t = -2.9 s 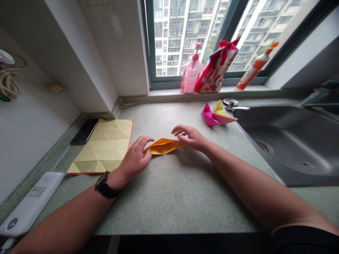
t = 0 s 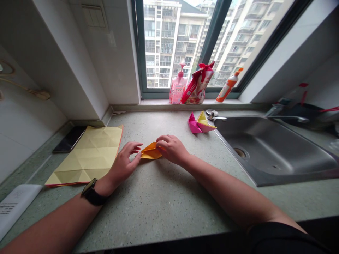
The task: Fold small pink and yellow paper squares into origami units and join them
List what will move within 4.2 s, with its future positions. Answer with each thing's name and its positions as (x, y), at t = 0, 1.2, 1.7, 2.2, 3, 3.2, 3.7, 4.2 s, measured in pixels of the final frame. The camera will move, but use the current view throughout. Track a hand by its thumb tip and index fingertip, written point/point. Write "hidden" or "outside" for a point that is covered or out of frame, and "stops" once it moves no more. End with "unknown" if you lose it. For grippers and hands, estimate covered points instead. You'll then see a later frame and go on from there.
orange-yellow origami unit: (151, 151) (213, 112) (204, 114) (203, 117) (200, 122) (200, 122) (198, 121) (200, 117)
left hand: (140, 154)/(143, 147) (186, 127)/(191, 123) (184, 127)/(187, 128) (189, 129)/(192, 131) stops
right hand: (158, 148)/(156, 149) (222, 111)/(220, 112) (210, 115)/(209, 115) unknown

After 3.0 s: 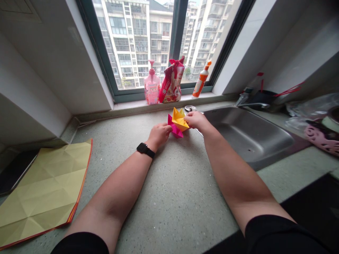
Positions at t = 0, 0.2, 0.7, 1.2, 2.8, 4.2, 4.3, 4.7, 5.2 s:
orange-yellow origami unit: (179, 121) (179, 121) (176, 121) (177, 117) (178, 120) (172, 126) stops
magenta origami unit: (175, 128) (175, 129) (176, 131) (176, 128) (175, 130) (172, 136) (173, 136) hidden hidden
left hand: (169, 131)/(172, 134) (169, 132)/(172, 134) (169, 132)/(173, 132) (171, 131)/(173, 133) (169, 130)/(172, 132) (167, 126)/(164, 121) (167, 127)/(166, 122) (167, 133)/(169, 128) (166, 126)/(167, 122)
right hand: (184, 122)/(183, 122) (182, 122)/(182, 122) (180, 121)/(180, 122) (181, 116)/(182, 117) (181, 122)/(181, 122) (175, 125)/(175, 126) (175, 126)/(175, 127) stops

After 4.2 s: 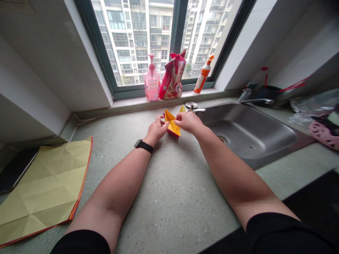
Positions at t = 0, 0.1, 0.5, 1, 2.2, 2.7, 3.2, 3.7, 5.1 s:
orange-yellow origami unit: (172, 123) (172, 124) (172, 125) (172, 125) (177, 118) (180, 118) (181, 112) hidden (178, 115)
magenta origami unit: (173, 133) (173, 133) hidden hidden (174, 127) (174, 126) (175, 125) (170, 125) (169, 124)
left hand: (167, 123)/(165, 118) (167, 124)/(166, 119) (168, 130)/(169, 125) (166, 124)/(167, 119) (166, 126)/(166, 117) (166, 123)/(165, 115) (165, 119)/(163, 108) (162, 119)/(160, 109) (162, 119)/(159, 109)
right hand: (175, 122)/(176, 123) (175, 123)/(176, 124) (174, 124)/(175, 125) (175, 124)/(176, 127) (180, 120)/(182, 121) (177, 118)/(180, 121) (178, 113)/(180, 116) unknown

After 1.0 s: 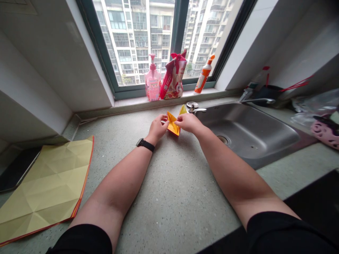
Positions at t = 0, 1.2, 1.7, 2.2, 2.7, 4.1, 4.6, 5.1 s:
orange-yellow origami unit: (173, 124) (178, 118) (181, 118) (181, 112) hidden (179, 114) (178, 115) (175, 117)
left hand: (167, 123)/(168, 119) (167, 126)/(166, 117) (167, 123)/(166, 115) (167, 118)/(164, 108) (163, 119)/(161, 109) (163, 119)/(160, 109) (162, 117)/(161, 108) (166, 118)/(165, 109)
right hand: (176, 124)/(177, 127) (180, 120)/(183, 121) (178, 118)/(181, 120) (179, 113)/(181, 116) unknown

